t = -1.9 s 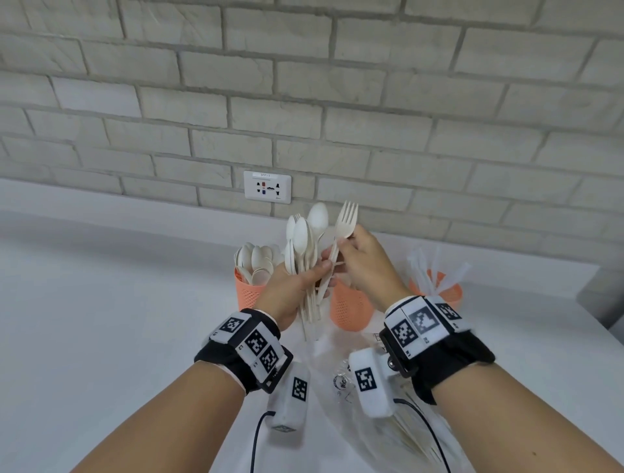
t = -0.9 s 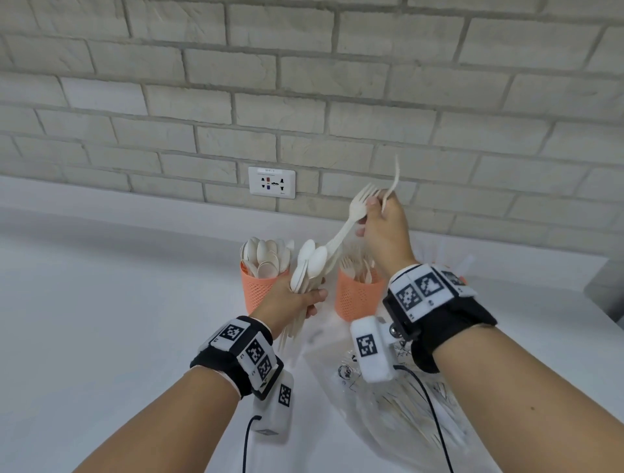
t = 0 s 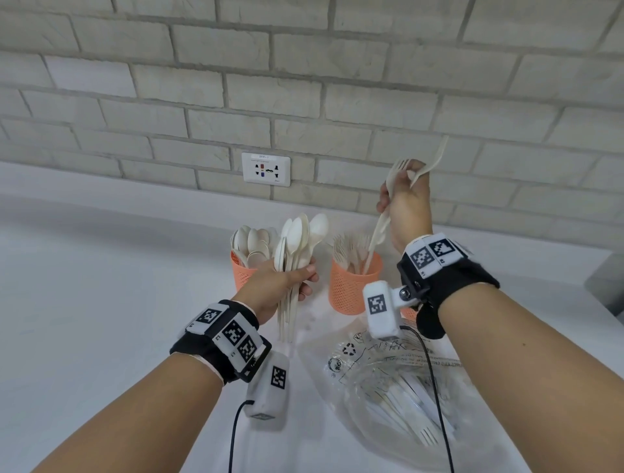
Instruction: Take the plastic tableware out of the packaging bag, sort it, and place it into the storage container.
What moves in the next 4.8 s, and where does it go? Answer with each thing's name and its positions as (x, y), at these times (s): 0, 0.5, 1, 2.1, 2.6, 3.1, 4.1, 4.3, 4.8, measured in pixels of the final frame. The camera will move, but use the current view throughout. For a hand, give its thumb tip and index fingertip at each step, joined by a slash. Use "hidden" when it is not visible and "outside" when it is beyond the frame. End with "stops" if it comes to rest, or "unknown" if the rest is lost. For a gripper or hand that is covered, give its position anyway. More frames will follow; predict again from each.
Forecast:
bunch of white plastic spoons: (294, 265) (296, 266) (299, 264) (288, 274) (284, 270) (280, 250) (297, 201) (286, 204) (283, 216)
pair of white plastic forks: (388, 207) (371, 252) (384, 213) hidden hidden hidden hidden hidden hidden
left hand: (314, 268)/(317, 263) (317, 267)/(319, 263) (318, 268)/(326, 261) (298, 258)/(317, 262) (308, 274)/(312, 267) (296, 251)/(301, 238) (268, 254)/(239, 222) (258, 247)/(246, 224) (273, 264)/(252, 218)
right hand: (403, 174)/(398, 168) (370, 230)/(366, 234) (374, 202)/(381, 195) (302, 243)/(297, 246) (273, 231)/(273, 223) (274, 232)/(279, 216) (271, 206)/(281, 200) (260, 205)/(271, 201) (256, 217)/(272, 214)

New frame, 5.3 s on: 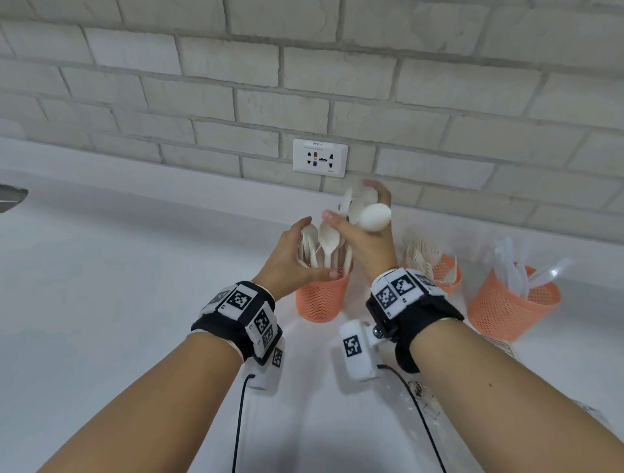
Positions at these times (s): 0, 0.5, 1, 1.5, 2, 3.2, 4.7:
clear plastic packaging bag: (429, 398) (429, 398) (429, 398) (429, 398) (510, 418) (518, 420) (510, 453)
bunch of white plastic spoons: (349, 226) (337, 241) (321, 258) (324, 254) stops
bunch of mixed white plastic cutlery: hidden hidden hidden hidden hidden (487, 384) outside
left hand: (337, 273)/(309, 216) (346, 273)/(313, 217) (340, 274)/(325, 223) (420, 294)/(428, 284) (467, 393)/(503, 349) (460, 403)/(497, 350) (478, 426)/(470, 378)
right hand: (328, 210)/(363, 182) (323, 217)/(326, 207) (309, 222)/(312, 207) (419, 274)/(424, 279) (557, 448)/(550, 453) (473, 448)/(473, 382) outside

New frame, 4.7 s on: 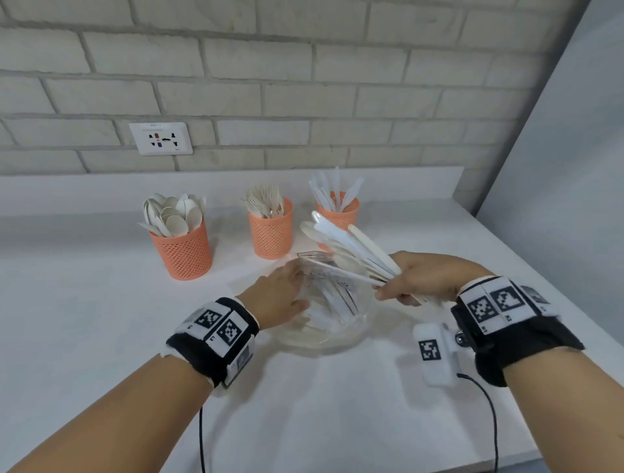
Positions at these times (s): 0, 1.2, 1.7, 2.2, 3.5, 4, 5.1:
clear plastic packaging bag: (324, 307) (322, 321) stops
bunch of mixed white plastic cutlery: (353, 252) (271, 206) (233, 205) (232, 202) (255, 201) (248, 207) (269, 198)
white plastic spoon: hidden hidden (258, 244) (308, 201) (253, 180) hidden hidden
few white plastic knives: hidden hidden hidden hidden (259, 164) (255, 152) (285, 163)
left hand: (307, 301)/(305, 275) (298, 210)/(294, 210) (256, 196)/(254, 200) (249, 194)/(247, 196) (273, 201)/(277, 202) (264, 205)/(270, 204) (287, 187)/(298, 203)
right hand: (376, 297)/(386, 293) (260, 241)/(255, 219) (258, 242)/(263, 234) (324, 195)/(335, 181) (265, 205)/(259, 210) (275, 206)/(267, 202) (280, 204)/(274, 214)

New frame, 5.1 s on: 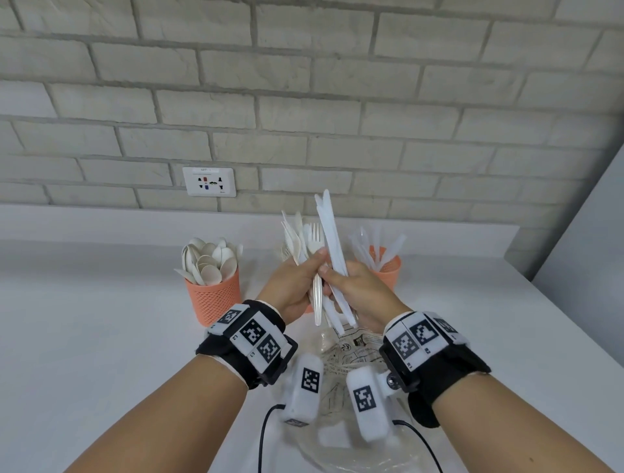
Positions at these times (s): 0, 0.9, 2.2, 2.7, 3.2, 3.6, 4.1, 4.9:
few white plastic knives: (335, 252) (389, 228) (372, 244) stops
white plastic knife: hidden hidden (329, 271) (398, 221) hidden hidden hidden hidden
white plastic knife: hidden hidden hidden hidden (294, 224) (309, 230) (378, 216) (370, 220)
left hand: (327, 246)/(337, 264) (320, 271)/(321, 259) (322, 252)/(323, 252) (327, 249)/(329, 265) (329, 258)/(328, 257) (315, 266)/(312, 251) (307, 277)/(301, 269) (321, 263)/(319, 261)
right hand: (319, 265)/(311, 274) (373, 236)/(371, 237) (341, 278)/(330, 277) (399, 223)/(394, 216) (350, 210)/(350, 209) (306, 220)/(312, 226) (406, 176)/(396, 186) (367, 217)/(378, 196)

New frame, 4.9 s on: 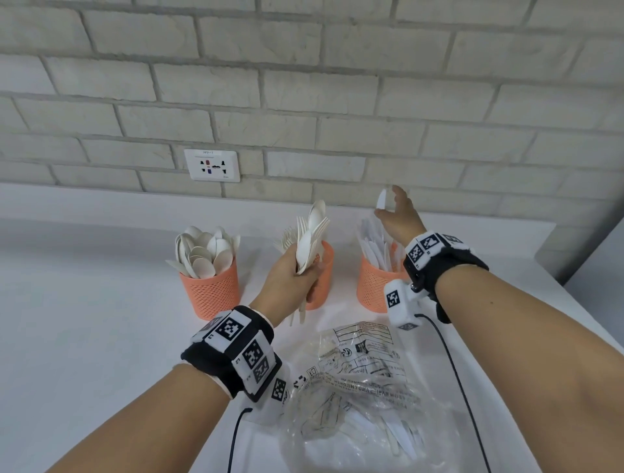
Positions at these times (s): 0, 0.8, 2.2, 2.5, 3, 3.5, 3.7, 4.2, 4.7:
bunch of mixed white plastic cutlery: (308, 249) (309, 257) (296, 266) (277, 265) (266, 276) (256, 274) (255, 270) (238, 262) (238, 258)
few white plastic forks: hidden hidden (330, 268) (330, 273) (314, 289) (310, 276) (308, 267) (338, 201) (314, 230)
left hand: (322, 261)/(319, 258) (328, 258)/(327, 262) (304, 267)/(314, 275) (304, 266)/(299, 276) (280, 302)/(295, 307) (273, 298)/(291, 300) (270, 288)/(290, 285) (257, 272)/(262, 260) (260, 268)/(264, 259)
right hand: (378, 209)/(393, 186) (389, 220)/(373, 212) (332, 235)/(320, 236) (307, 235)/(310, 240) (276, 254)/(273, 266) (279, 239)/(272, 249) (278, 241)/(275, 250) (343, 188)/(346, 156) (296, 217)/(299, 225)

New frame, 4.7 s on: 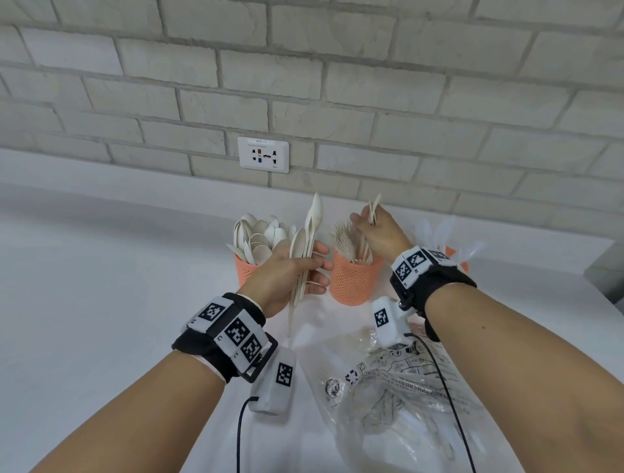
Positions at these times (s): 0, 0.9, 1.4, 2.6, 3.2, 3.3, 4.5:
clear plastic packaging bag: (398, 405) (398, 405) (398, 405) (398, 405) (398, 405) (398, 405) (413, 363)
bunch of mixed white plastic cutlery: (304, 249) (287, 261) (273, 263) (288, 184) (267, 234) stops
few white plastic forks: (369, 226) (358, 236) stops
left hand: (321, 260)/(327, 252) (303, 227)/(310, 249) (288, 242)/(293, 274) (264, 235)/(227, 196) (286, 256)/(253, 211) (288, 255)/(243, 200) (383, 377)/(417, 343)
right hand: (353, 212)/(356, 220) (287, 220)/(286, 242) (279, 235)/(279, 258) (308, 161)/(293, 154) (241, 216)/(249, 200) (251, 206)/(256, 185) (423, 387)/(430, 373)

